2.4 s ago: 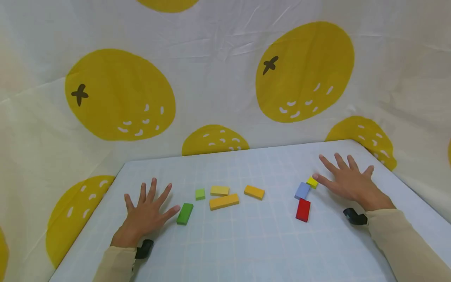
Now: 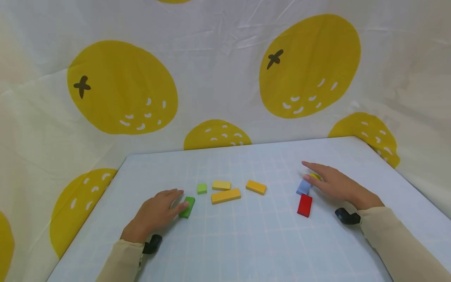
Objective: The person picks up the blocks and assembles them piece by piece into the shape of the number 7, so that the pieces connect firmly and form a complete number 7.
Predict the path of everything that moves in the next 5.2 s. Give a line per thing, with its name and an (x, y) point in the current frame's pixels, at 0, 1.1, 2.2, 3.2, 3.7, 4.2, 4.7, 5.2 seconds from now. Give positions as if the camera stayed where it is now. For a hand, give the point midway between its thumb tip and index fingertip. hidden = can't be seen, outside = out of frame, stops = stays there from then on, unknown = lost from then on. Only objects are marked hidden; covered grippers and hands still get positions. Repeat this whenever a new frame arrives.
light blue rectangular block: (304, 187) (303, 188) (303, 186) (305, 175) (304, 170) (301, 168) (285, 164) (276, 161)
right hand: (305, 173) (304, 189) (303, 189) (304, 177) (304, 173) (302, 170) (284, 166) (274, 163)

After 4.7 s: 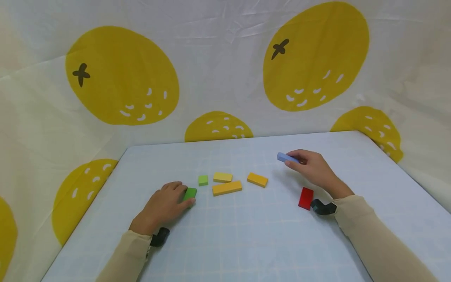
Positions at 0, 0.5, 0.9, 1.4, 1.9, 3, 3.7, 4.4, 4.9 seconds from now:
light blue rectangular block: (288, 158) (278, 155) (274, 150) (271, 148) (268, 146) (256, 145) (254, 151) (250, 151) (246, 151)
right hand: (286, 160) (276, 157) (272, 153) (269, 150) (265, 147) (254, 146) (251, 151) (248, 152) (244, 151)

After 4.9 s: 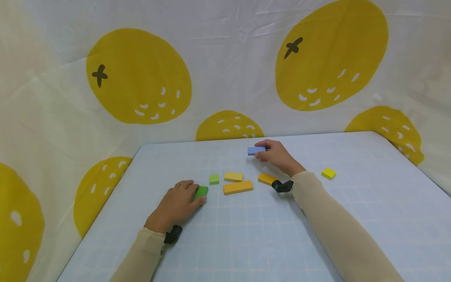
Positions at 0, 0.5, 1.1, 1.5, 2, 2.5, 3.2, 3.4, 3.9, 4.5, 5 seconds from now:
light blue rectangular block: (256, 150) (250, 152) (247, 153) (246, 152) (242, 152) (238, 151) stops
right hand: (254, 151) (248, 152) (246, 153) (245, 153) (241, 152) (238, 151) (238, 150) (238, 150) (239, 150) stops

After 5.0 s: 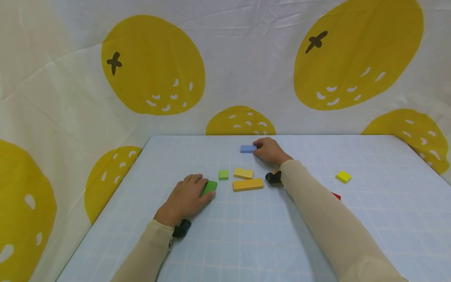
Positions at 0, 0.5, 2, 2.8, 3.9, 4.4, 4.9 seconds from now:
right hand: (253, 149) (255, 149) (259, 146) (279, 154) (295, 160) (308, 158) (320, 157)

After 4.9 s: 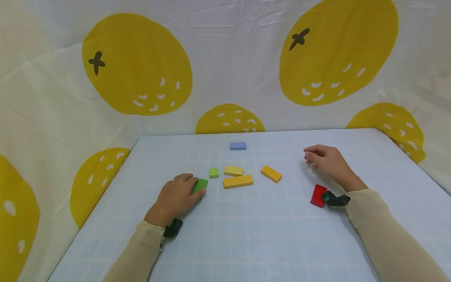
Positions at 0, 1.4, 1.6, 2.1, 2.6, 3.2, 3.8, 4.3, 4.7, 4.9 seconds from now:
green rectangular block: (200, 186) (198, 185) (198, 185) (199, 182) (203, 175) (213, 166) (226, 162) (233, 159) (235, 155) (235, 152)
left hand: (199, 187) (195, 188) (194, 189) (194, 186) (201, 178) (211, 168) (225, 163) (232, 159) (234, 154) (236, 152)
right hand: (306, 152) (334, 159) (333, 162) (330, 166) stops

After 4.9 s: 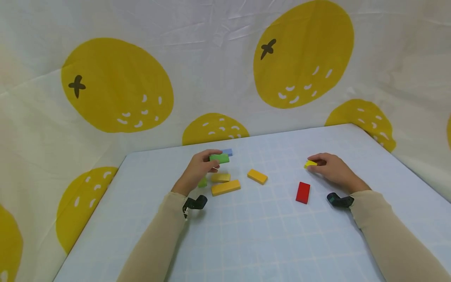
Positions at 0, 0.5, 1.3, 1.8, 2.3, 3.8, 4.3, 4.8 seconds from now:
green rectangular block: (219, 158) (222, 154) (221, 146) (224, 144) (228, 144) (236, 141) (240, 143) (241, 145)
left hand: (220, 158) (224, 155) (223, 147) (225, 144) (229, 144) (235, 142) (239, 144) (241, 147)

